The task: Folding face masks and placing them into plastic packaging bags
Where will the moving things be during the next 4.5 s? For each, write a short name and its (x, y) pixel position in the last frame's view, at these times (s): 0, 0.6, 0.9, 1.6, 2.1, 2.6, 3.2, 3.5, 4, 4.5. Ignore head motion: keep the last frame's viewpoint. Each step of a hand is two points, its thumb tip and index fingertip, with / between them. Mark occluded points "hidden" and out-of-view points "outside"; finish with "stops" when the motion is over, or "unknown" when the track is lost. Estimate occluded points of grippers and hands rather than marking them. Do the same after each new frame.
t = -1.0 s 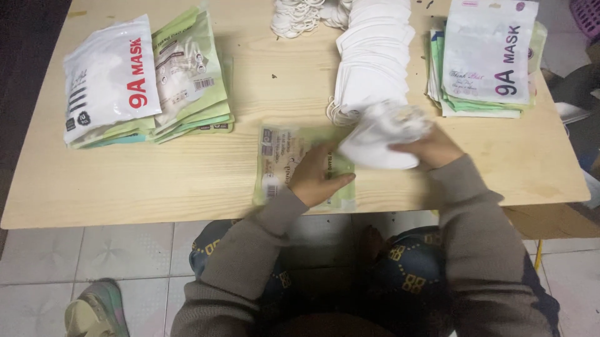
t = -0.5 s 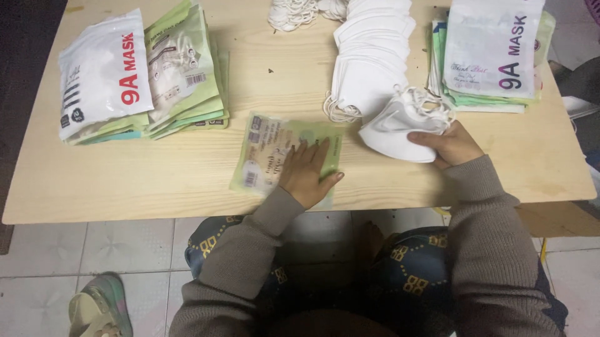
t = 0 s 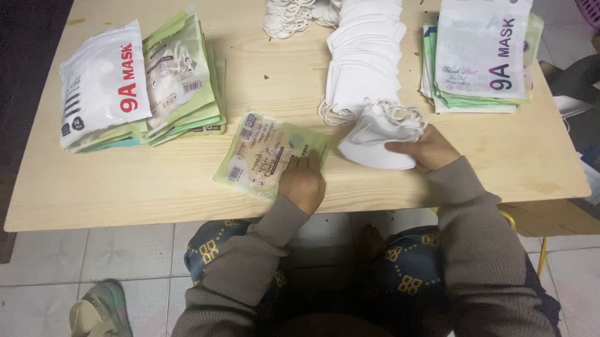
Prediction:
bunch of folded white face masks: (381, 138) (348, 143) (322, 154) (314, 158) (309, 161) (307, 172) (276, 175) (270, 177) stops
green plastic mask bag with clear window: (273, 157) (268, 157) (267, 164) (266, 171) (266, 172) (268, 177) (286, 179) stops
left hand: (319, 174)/(313, 152) (311, 169)/(307, 166) (311, 165)/(307, 160) (287, 161)/(286, 155) (281, 159)/(277, 148) (302, 167)/(296, 137) (318, 169)/(312, 140) (333, 180)/(313, 153) (326, 224)/(319, 181) (321, 206)/(318, 184)
right hand: (384, 146)/(385, 119) (354, 151)/(351, 121) (326, 159)/(323, 129) (316, 163)/(312, 150) (314, 167)/(310, 152) (293, 177)/(287, 161) (310, 186)/(309, 179) (307, 174)/(302, 170) (319, 164)/(307, 161) (323, 177)/(314, 169)

